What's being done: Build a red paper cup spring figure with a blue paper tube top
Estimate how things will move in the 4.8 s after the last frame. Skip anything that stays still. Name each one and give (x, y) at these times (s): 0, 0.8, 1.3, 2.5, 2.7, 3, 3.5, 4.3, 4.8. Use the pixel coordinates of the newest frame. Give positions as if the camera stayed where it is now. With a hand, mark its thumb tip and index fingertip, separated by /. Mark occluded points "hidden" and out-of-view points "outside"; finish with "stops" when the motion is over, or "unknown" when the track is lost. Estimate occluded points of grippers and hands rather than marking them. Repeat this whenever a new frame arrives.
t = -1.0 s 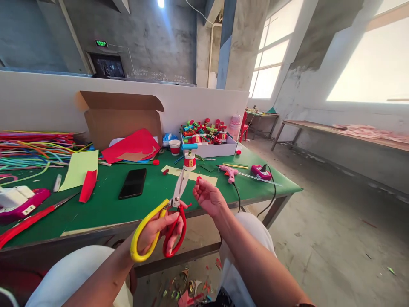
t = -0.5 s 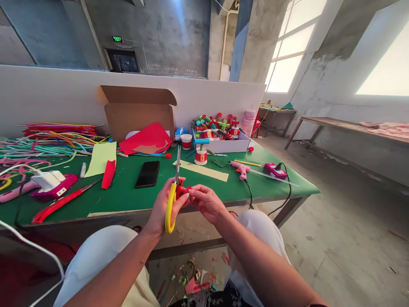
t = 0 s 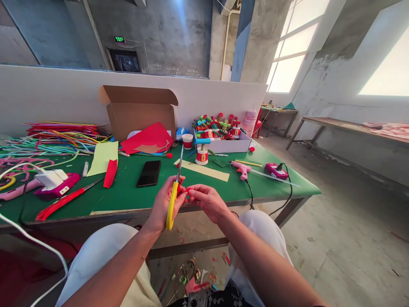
scissors with yellow and red handles: (176, 186) (191, 200) (192, 199) (191, 199) (191, 199) (185, 196) stops
small red paper piece: (187, 190) (210, 178) stops
left hand: (193, 192)/(185, 180) (182, 205)/(189, 191) (183, 206)/(190, 192) (183, 206)/(191, 194) (182, 206)/(191, 194) (184, 203)/(189, 198) (179, 205)/(188, 194) (181, 206)/(189, 197) (185, 204)/(189, 198)
right hand: (188, 192)/(188, 191) (210, 176)/(209, 177) (210, 176)/(209, 177) (210, 176)/(210, 176) (211, 176)/(209, 177) (210, 176)/(209, 177) (208, 179)/(208, 182) stops

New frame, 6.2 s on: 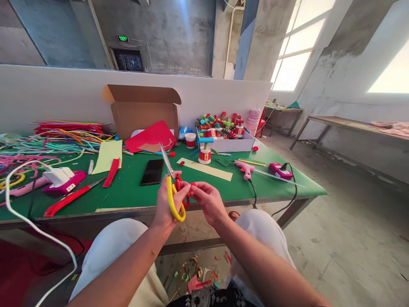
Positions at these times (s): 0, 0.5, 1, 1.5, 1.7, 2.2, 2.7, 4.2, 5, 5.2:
scissors with yellow and red handles: (173, 181) (184, 184) (198, 196) (198, 195) (198, 195) (196, 198) (197, 197) (193, 200) stops
small red paper piece: (191, 188) (209, 176) (213, 172) (214, 173) (215, 173) (215, 175) (215, 175) (214, 178) stops
left hand: (192, 183)/(181, 172) (190, 189)/(188, 179) (192, 203)/(196, 190) (193, 203)/(197, 191) (192, 204)/(196, 193) (190, 205)/(195, 194) (191, 205)/(196, 195) (185, 208)/(192, 198) (186, 207)/(191, 201) (186, 207)/(191, 202)
right hand: (192, 185)/(192, 187) (208, 175)/(209, 177) (211, 174)/(212, 174) (213, 174)/(213, 173) (214, 174)/(213, 173) (214, 175)/(214, 175) stops

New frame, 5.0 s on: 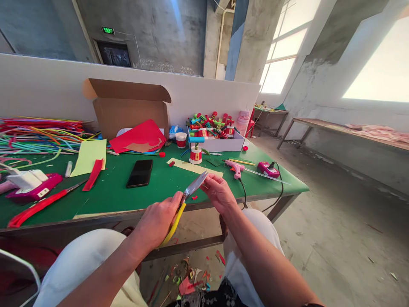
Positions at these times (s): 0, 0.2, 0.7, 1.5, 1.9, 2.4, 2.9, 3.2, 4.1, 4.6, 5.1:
scissors with yellow and red handles: (183, 201) (183, 201) (182, 201) (182, 201) (182, 201) (182, 201) (181, 202) (169, 190) (162, 183) (174, 188) (184, 197)
small red paper piece: (205, 178) (206, 178) (206, 178) (205, 178) (205, 179) (204, 180) (204, 180) (197, 184) (182, 190) (195, 179) (199, 176)
left hand: (176, 208)/(181, 202) (176, 208)/(181, 202) (173, 209)/(180, 204) (172, 209)/(180, 197) (173, 209)/(181, 200) (173, 210)/(181, 201) (174, 211)/(181, 204) (180, 197)/(178, 188) (183, 189)/(173, 177) (176, 195)/(178, 182) (176, 205)/(183, 190)
right hand: (205, 176)/(205, 177) (205, 176)/(206, 177) (206, 176)/(205, 177) (202, 181)/(202, 183) (201, 180)/(202, 184) (202, 181)/(202, 184) (202, 181)/(202, 184) (196, 185)/(197, 185) (193, 177)/(183, 187) (194, 178)/(195, 180) (200, 176)/(200, 177)

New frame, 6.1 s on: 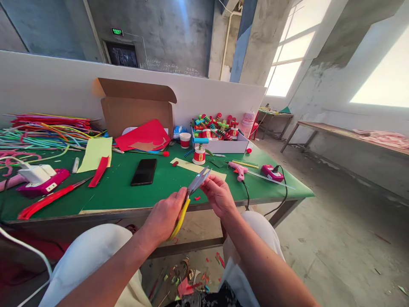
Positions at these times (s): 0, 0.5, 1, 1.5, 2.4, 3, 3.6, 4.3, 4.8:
scissors with yellow and red handles: (187, 197) (186, 197) (185, 199) (174, 190) (166, 182) (168, 181) (178, 187) (192, 197) (190, 198)
small red paper piece: (204, 176) (206, 177) (207, 178) (201, 185) (183, 193) (183, 189) (202, 177) (207, 175) (207, 176)
left hand: (181, 205)/(188, 192) (179, 205)/(187, 193) (177, 206)/(186, 195) (183, 197)/(182, 190) (185, 190)/(177, 178) (187, 188)/(177, 177) (180, 194)/(183, 186) (183, 205)/(190, 196) (184, 208)/(190, 197)
right hand: (205, 177)/(205, 179) (204, 178)/(205, 179) (204, 179)/(205, 180) (201, 183)/(202, 185) (197, 179)/(189, 190) (185, 189)/(184, 189) (203, 176)/(202, 177) (206, 175)/(207, 175) (207, 176)/(207, 176)

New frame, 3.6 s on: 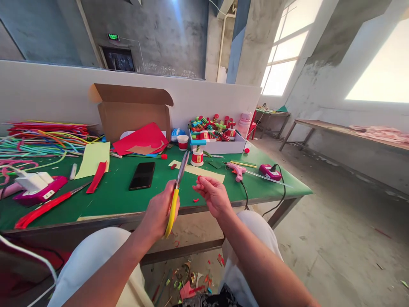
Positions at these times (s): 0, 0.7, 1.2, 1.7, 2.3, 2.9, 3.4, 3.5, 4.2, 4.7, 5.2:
scissors with yellow and red handles: (176, 190) (190, 199) (189, 200) (186, 202) (186, 203) (185, 203) (183, 204) (180, 203) (182, 207) stops
small red paper piece: (199, 179) (204, 177) (204, 178) (203, 179) (203, 181) (203, 181) (204, 184) (203, 187) stops
left hand: (178, 196)/(180, 188) (181, 208)/(189, 198) (183, 210)/(189, 200) (179, 213)/(187, 203) (178, 214)/(186, 204) (177, 215)/(185, 205) (175, 214)/(181, 209) (174, 213)/(181, 205) (174, 215)/(182, 209) (173, 217)/(182, 212) (173, 216)/(179, 215)
right hand: (200, 178)/(199, 179) (203, 176)/(205, 177) (204, 178)/(204, 178) (203, 179)/(203, 180) (204, 180)/(203, 181) (204, 181)/(204, 183) (206, 181)/(205, 183) (205, 182)/(205, 184) (201, 189)/(201, 190) stops

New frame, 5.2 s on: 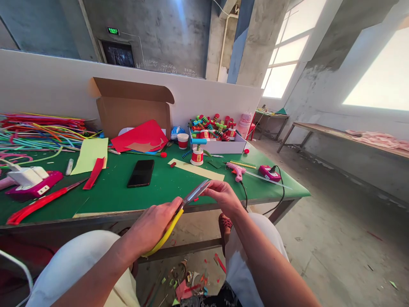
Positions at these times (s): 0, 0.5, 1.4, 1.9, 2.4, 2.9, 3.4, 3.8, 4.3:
scissors with yellow and red handles: (181, 206) (179, 209) (166, 181) (166, 182) (177, 199) (177, 201) stops
small red paper piece: (206, 187) (207, 189) (183, 189) (186, 187) (201, 180) stops
left hand: (173, 215)/(179, 214) (172, 217)/(176, 218) (187, 187)/(175, 176) (185, 184)/(175, 174) (176, 205)/(180, 199) (175, 206)/(180, 203) (174, 207)/(180, 205) stops
right hand: (202, 190)/(201, 191) (202, 192)/(201, 193) (187, 185)/(185, 187) (188, 184)/(189, 184) (200, 180)/(200, 181) stops

